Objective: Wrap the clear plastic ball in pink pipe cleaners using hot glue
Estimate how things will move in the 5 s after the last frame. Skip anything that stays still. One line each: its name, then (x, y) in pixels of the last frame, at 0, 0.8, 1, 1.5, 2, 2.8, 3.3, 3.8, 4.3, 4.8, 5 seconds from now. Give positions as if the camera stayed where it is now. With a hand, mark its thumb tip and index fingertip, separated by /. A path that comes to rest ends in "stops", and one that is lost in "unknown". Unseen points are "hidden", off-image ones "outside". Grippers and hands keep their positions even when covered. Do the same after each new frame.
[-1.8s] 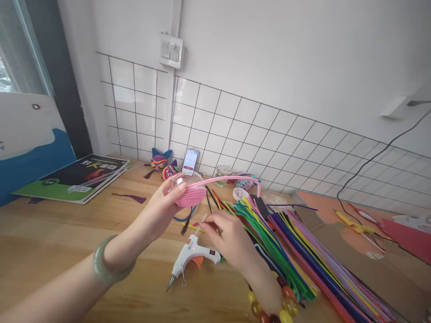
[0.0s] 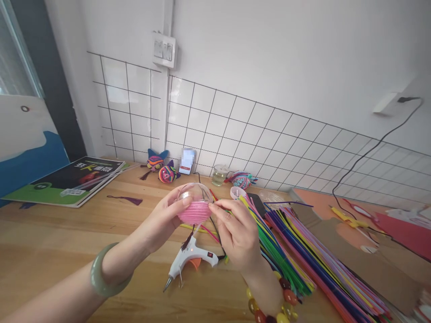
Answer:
clear plastic ball with pink pipe cleaner wrap: (195, 204) (197, 203) (201, 202) (202, 202) (200, 202) (196, 203) (199, 206) (194, 210) stops
left hand: (192, 196)/(198, 186) (183, 185)/(205, 190) (182, 183)/(209, 190) (187, 188)/(209, 199) (190, 194)/(205, 193) (192, 194)/(201, 190) (189, 192)/(206, 193) (194, 198)/(197, 187) (196, 201)/(201, 192) (195, 199)/(206, 201) (194, 198)/(204, 202)
right hand: (222, 214)/(207, 206) (213, 216)/(211, 199) (208, 222)/(216, 192) (218, 213)/(216, 190) (212, 216)/(214, 192) (204, 222)/(206, 199) (203, 221)/(208, 201) (200, 225)/(197, 207) (198, 226)/(197, 204) (199, 229)/(201, 198) (211, 212)/(206, 195)

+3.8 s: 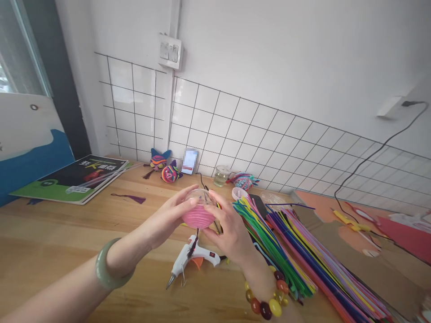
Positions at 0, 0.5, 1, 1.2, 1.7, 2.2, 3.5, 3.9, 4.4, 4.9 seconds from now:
left hand: (198, 197)/(201, 187) (200, 200)/(205, 191) (200, 198)/(210, 200) (198, 197)/(208, 201) (196, 196)/(206, 198) (196, 196)/(208, 199) (203, 202)/(200, 192) (200, 201)/(202, 193) (196, 197)/(211, 195) (191, 197)/(209, 194)
right hand: (204, 224)/(202, 206) (202, 225)/(201, 203) (202, 228)/(205, 197) (215, 211)/(210, 194) (211, 219)/(210, 196) (212, 217)/(210, 197) (203, 220)/(209, 196) (221, 206)/(217, 195) (230, 207)/(219, 203) (229, 216)/(215, 205)

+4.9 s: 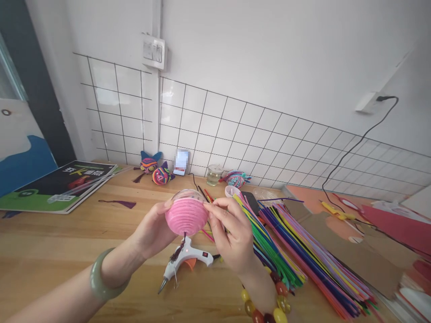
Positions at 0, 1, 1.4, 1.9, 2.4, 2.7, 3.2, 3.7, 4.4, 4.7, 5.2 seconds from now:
clear plastic ball with pink pipe cleaner wrap: (187, 213) (189, 214) (187, 217) (184, 223) (182, 213) (177, 204) (173, 201) (171, 200) (166, 200) (164, 199) (169, 204)
white hot glue gun: (183, 255) (183, 255) (183, 255) (183, 255) (183, 255) (183, 255) (181, 256) (180, 253) (218, 205) (225, 201) (228, 204)
left hand: (176, 199)/(195, 194) (175, 203)/(190, 197) (179, 193)/(197, 202) (188, 204)/(196, 201) (183, 201)/(189, 191) (174, 189)/(182, 186) (165, 187)/(180, 184) (163, 186)/(176, 182) (156, 187)/(170, 176) (150, 188)/(168, 174) (160, 206)/(172, 178)
right hand: (215, 215)/(200, 205) (189, 232)/(200, 200) (188, 234)/(192, 203) (189, 236)/(184, 210) (196, 234)/(200, 196) (250, 190)/(242, 182) (191, 259)/(202, 254) (188, 263)/(200, 256) (226, 207)/(219, 211) (236, 203)/(228, 213) (237, 211)/(231, 198)

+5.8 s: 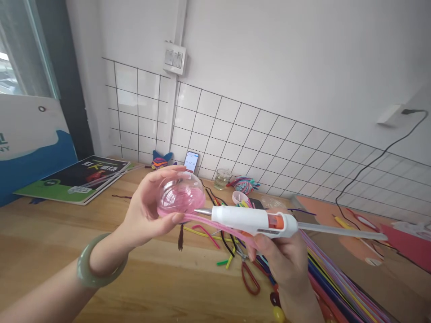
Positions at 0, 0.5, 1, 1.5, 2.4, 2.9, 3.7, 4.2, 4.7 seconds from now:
clear plastic ball with pink pipe cleaner wrap: (181, 197) (181, 195) (181, 195) (181, 195) (182, 195) (182, 195) (182, 197) (176, 188) (180, 187)
white hot glue gun: (253, 222) (255, 220) (253, 220) (253, 221) (253, 221) (252, 221) (255, 213) (257, 200) (200, 251)
left hand: (186, 215)/(179, 176) (190, 212)/(174, 178) (188, 209)/(173, 178) (188, 208)/(175, 177) (189, 207)/(175, 177) (189, 208)/(177, 176) (186, 209)/(177, 176) (167, 185)/(167, 167) (174, 175)/(183, 171)
right hand: (254, 233)/(255, 228) (253, 231)/(257, 225) (252, 233)/(255, 225) (252, 233)/(253, 227) (251, 233)/(253, 226) (250, 235)/(253, 226) (255, 224)/(254, 218) (260, 196)/(251, 209) (202, 253)/(203, 248)

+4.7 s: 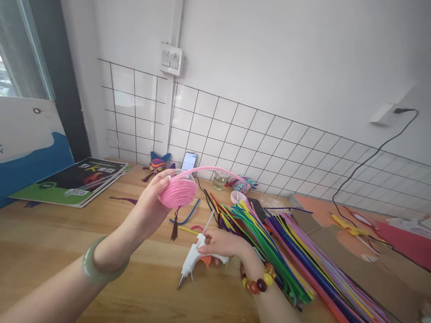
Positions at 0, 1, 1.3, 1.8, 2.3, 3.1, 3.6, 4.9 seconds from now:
clear plastic ball with pink pipe cleaner wrap: (178, 188) (200, 216) (201, 216) (199, 216) (199, 215) (197, 212) (207, 204) (203, 207)
left hand: (171, 176)/(180, 172) (197, 206)/(198, 197) (196, 207)/(198, 196) (194, 209)/(197, 194) (194, 210)/(195, 193) (192, 216)/(186, 176) (197, 220)/(200, 186) (203, 215)/(196, 191)
right hand: (201, 254)/(202, 249) (223, 209)/(221, 215) (220, 210)/(220, 215) (218, 210)/(217, 214) (219, 211)/(219, 214) (219, 211)/(220, 215) (216, 216)/(220, 219) (223, 210)/(220, 210)

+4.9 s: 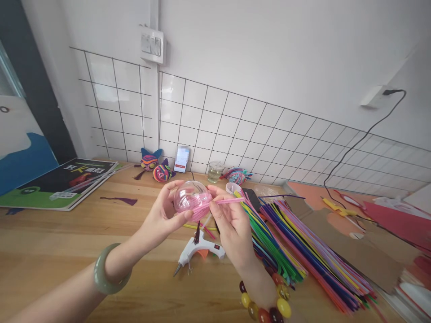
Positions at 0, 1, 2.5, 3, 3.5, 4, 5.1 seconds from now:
clear plastic ball with pink pipe cleaner wrap: (193, 201) (193, 205) (194, 207) (190, 207) (189, 206) (190, 208) (179, 202)
left hand: (193, 209)/(185, 185) (194, 206)/(188, 189) (194, 203)/(193, 192) (195, 203)/(191, 191) (191, 202)/(189, 188) (190, 203)/(192, 192) (165, 197)/(181, 188)
right hand: (212, 203)/(210, 203) (213, 197)/(209, 195) (211, 197)/(209, 192) (205, 203)/(206, 206) (208, 201)/(206, 202) (211, 200)/(206, 204) (198, 248)/(209, 248)

